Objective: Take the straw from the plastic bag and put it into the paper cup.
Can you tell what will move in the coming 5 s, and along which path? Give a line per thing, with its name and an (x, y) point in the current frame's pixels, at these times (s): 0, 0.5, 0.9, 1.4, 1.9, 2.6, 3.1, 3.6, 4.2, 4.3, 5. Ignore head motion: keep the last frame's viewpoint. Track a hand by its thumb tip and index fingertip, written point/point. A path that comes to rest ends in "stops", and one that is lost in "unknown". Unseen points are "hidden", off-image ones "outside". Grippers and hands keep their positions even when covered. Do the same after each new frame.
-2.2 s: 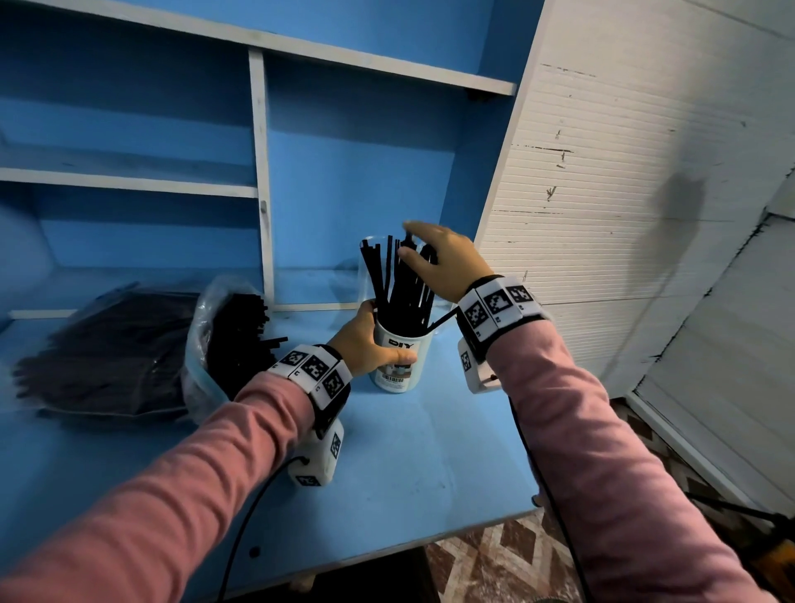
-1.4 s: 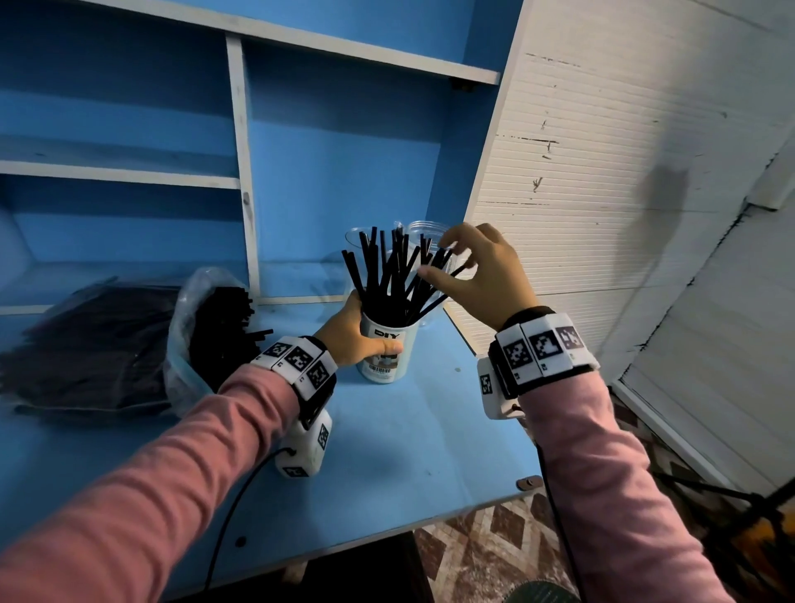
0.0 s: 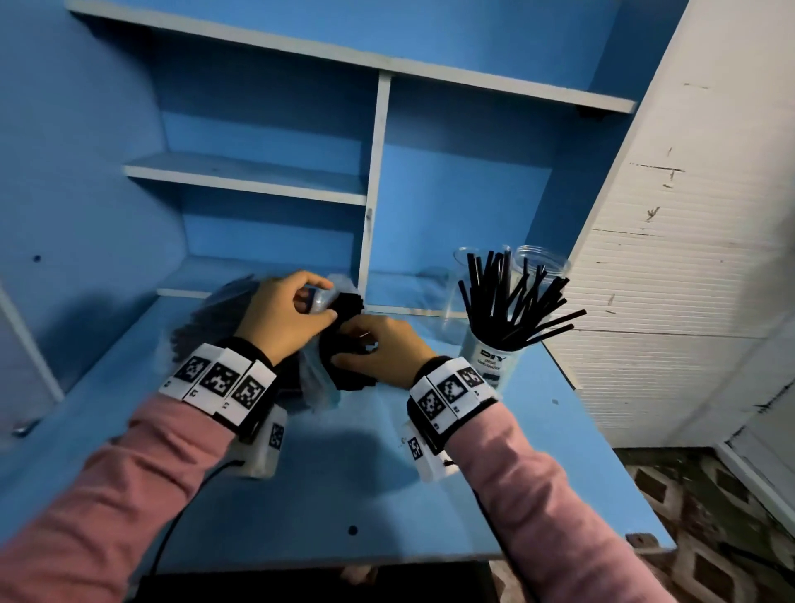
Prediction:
bunch of black straws: hidden hidden hidden (368, 351) (345, 344) (348, 342) (344, 342) (349, 344) (388, 349) (395, 349) (441, 269)
left hand: (335, 316)/(334, 291) (313, 314)/(325, 290) (316, 308)/(325, 279) (317, 305)/(323, 276) (317, 307)/(325, 279) (313, 304)/(320, 275) (311, 305)/(319, 277) (313, 307)/(319, 279) (396, 358)/(422, 320) (404, 373)/(428, 330) (477, 273)/(441, 301)
right hand: (335, 358)/(339, 337) (364, 342)/(356, 331) (350, 344)/(341, 332) (384, 387)/(396, 356) (338, 356)/(337, 333) (364, 354)/(351, 335) (356, 345)/(349, 336) (368, 353)/(363, 342) (426, 354)/(418, 342) (429, 352)/(422, 340) (451, 200)/(460, 162)

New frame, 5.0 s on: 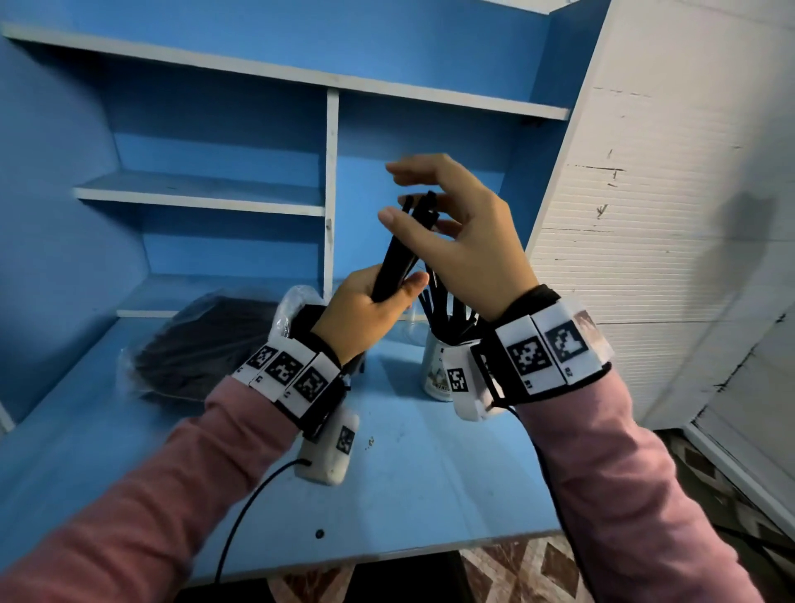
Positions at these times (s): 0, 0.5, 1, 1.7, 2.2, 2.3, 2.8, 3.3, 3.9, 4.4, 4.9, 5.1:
bunch of black straws: (391, 274) (387, 365) (373, 355) (336, 322) (327, 324) (321, 324) (340, 314) (345, 308) (319, 311) (339, 321) (368, 332) (370, 333)
left hand: (424, 275)/(394, 303) (424, 362)/(426, 374) (397, 342)/(405, 356) (358, 297)/(382, 293) (353, 297)/(373, 290) (347, 296)/(369, 298) (365, 288)/(381, 284) (367, 288)/(385, 284) (336, 284)/(355, 290) (365, 298)/(379, 297) (396, 314)/(412, 314) (396, 319)/(406, 329)
right hand: (386, 208)/(393, 173) (381, 304)/(382, 297) (385, 288)/(390, 265) (361, 369)/(373, 364) (377, 347)/(388, 356) (383, 339)/(390, 347) (370, 335)/(372, 343) (362, 351)/(370, 354) (384, 328)/(380, 320) (383, 295)/(386, 306) (404, 332)/(399, 344) (414, 295)/(410, 296)

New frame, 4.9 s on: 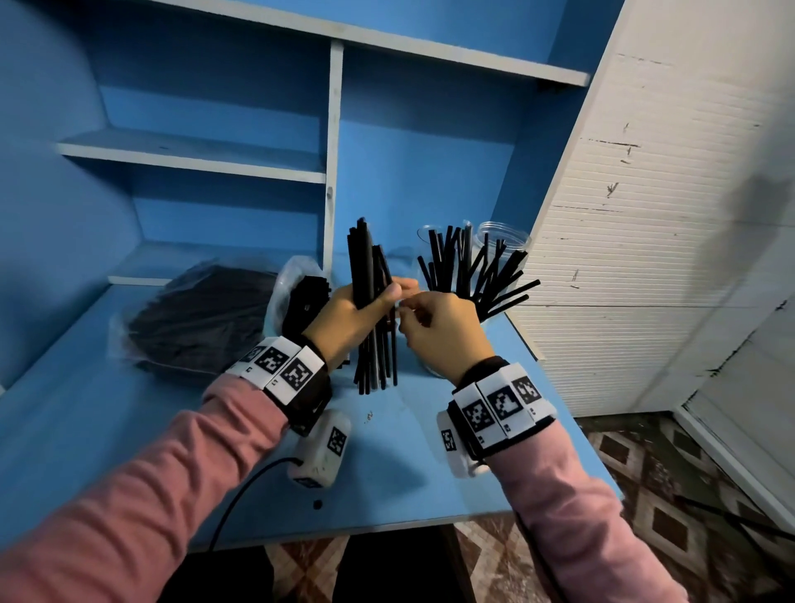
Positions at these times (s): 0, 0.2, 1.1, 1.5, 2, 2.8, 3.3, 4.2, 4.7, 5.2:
bunch of black straws: (370, 306) (371, 307) (379, 330) (374, 329) (349, 275) (281, 221) (352, 243) (386, 330) (387, 336) (386, 328)
left hand: (399, 287)/(416, 288) (399, 293)/(409, 304) (409, 322)/(414, 335) (410, 327)/(415, 339) (377, 267)/(395, 266) (304, 196)/(324, 197) (377, 244)/(393, 249) (419, 341)/(408, 349) (419, 356)/(424, 364) (418, 334)/(421, 351)
right hand: (407, 307)/(402, 319) (420, 267)/(415, 269) (381, 285)/(379, 241) (385, 280)/(382, 242) (353, 343)/(377, 334) (395, 347)/(400, 342) (396, 253)/(389, 255) (365, 279)/(370, 254) (367, 282)/(372, 264) (382, 276)/(399, 229)

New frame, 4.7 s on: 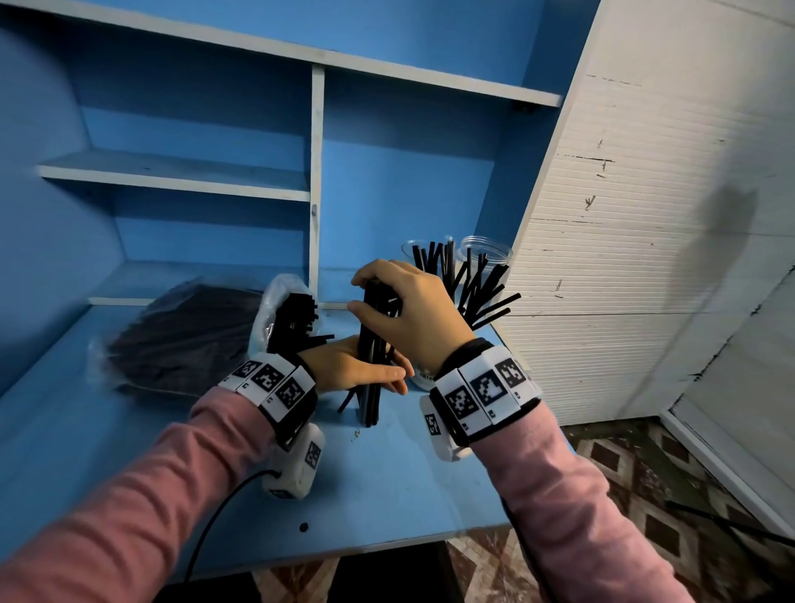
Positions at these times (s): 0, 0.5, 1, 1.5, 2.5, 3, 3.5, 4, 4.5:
bunch of black straws: (371, 352) (371, 344) (332, 271) (314, 254) (369, 282) (385, 353) (385, 333) (461, 287) (490, 259)
left hand: (404, 371)/(410, 379) (403, 349)/(407, 366) (365, 274)/(386, 278) (339, 241)/(362, 248) (395, 288)/(396, 306) (421, 364)/(420, 365) (431, 348)/(406, 361) (447, 364)/(424, 326) (467, 350)/(445, 314)
right hand: (350, 300)/(355, 281) (365, 293)/(380, 247) (345, 350)/(367, 346) (378, 343)/(377, 333) (384, 227)/(399, 264) (363, 306)/(363, 287) (379, 309)/(414, 260) (445, 255)/(468, 267) (480, 230)/(499, 248)

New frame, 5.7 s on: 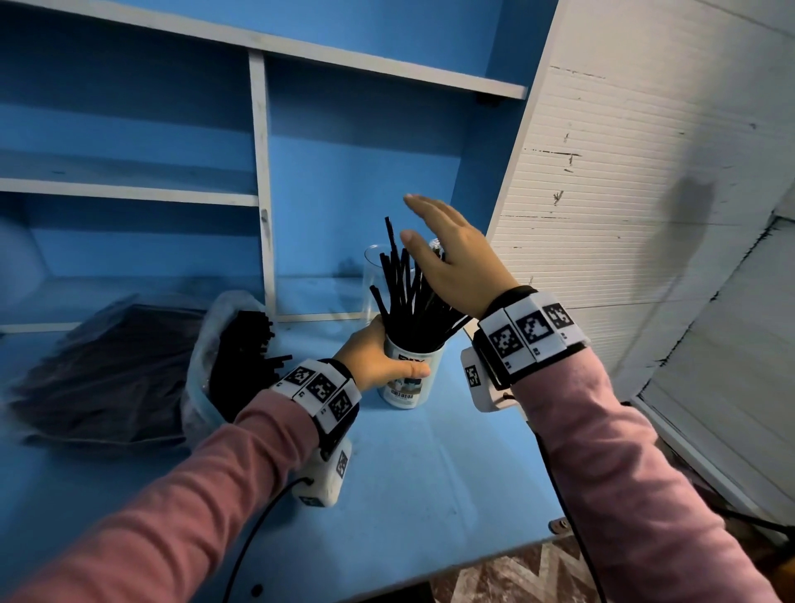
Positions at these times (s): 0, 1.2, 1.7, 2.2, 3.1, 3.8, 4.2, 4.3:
bunch of black straws: hidden hidden hidden (239, 320) (246, 319) (261, 325) stops
clear plastic bag of black straws: (143, 373) (143, 373) (105, 366) (102, 372) (97, 374) stops
left hand: (431, 370)/(408, 323) (330, 327)/(328, 291) (225, 344)/(234, 314) (208, 331)/(211, 291) (209, 321)/(209, 277) stops
right hand: (407, 229)/(408, 196) (348, 251)/(333, 241) (262, 332)/(267, 312) (255, 320)/(253, 313) (254, 319)/(246, 307) (283, 326)/(273, 314) (297, 327)/(284, 317) (293, 328)/(281, 319)

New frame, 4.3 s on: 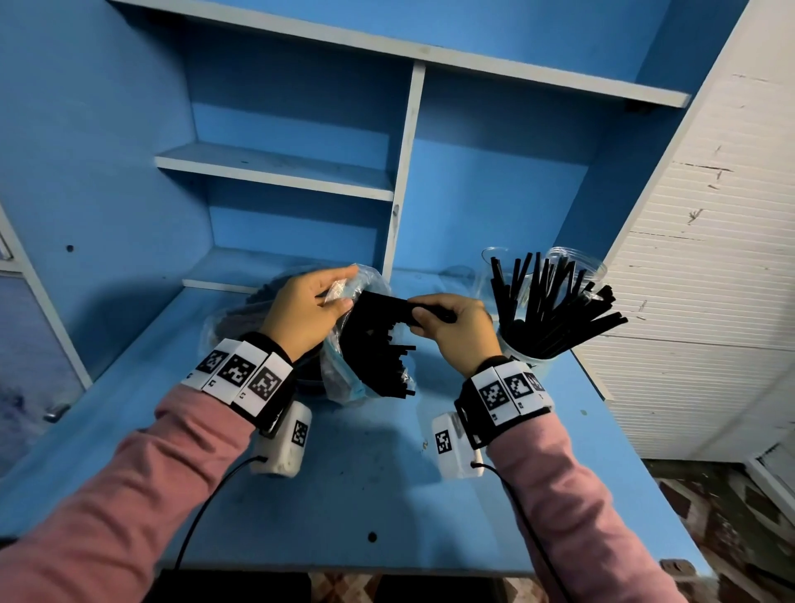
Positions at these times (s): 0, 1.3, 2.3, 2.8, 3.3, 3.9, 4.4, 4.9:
bunch of black straws: (393, 308) (490, 270) (474, 371) (474, 370) (491, 344) (601, 292) (612, 275) (576, 290)
clear plastic bag of black straws: (265, 327) (301, 335) stops
left hand: (349, 302)/(354, 263) (502, 273)/(483, 301) (508, 381)/(509, 392) (501, 395)/(492, 412) (532, 378)/(489, 389) (534, 394)/(500, 347) (555, 377)/(520, 332) (542, 376)/(518, 331)
right hand: (417, 314)/(408, 305) (526, 208)/(526, 164) (476, 308)/(470, 286) (470, 320)/(469, 297) (499, 321)/(532, 288) (592, 257)/(613, 284) (598, 245)/(635, 264) (556, 260)/(587, 280)

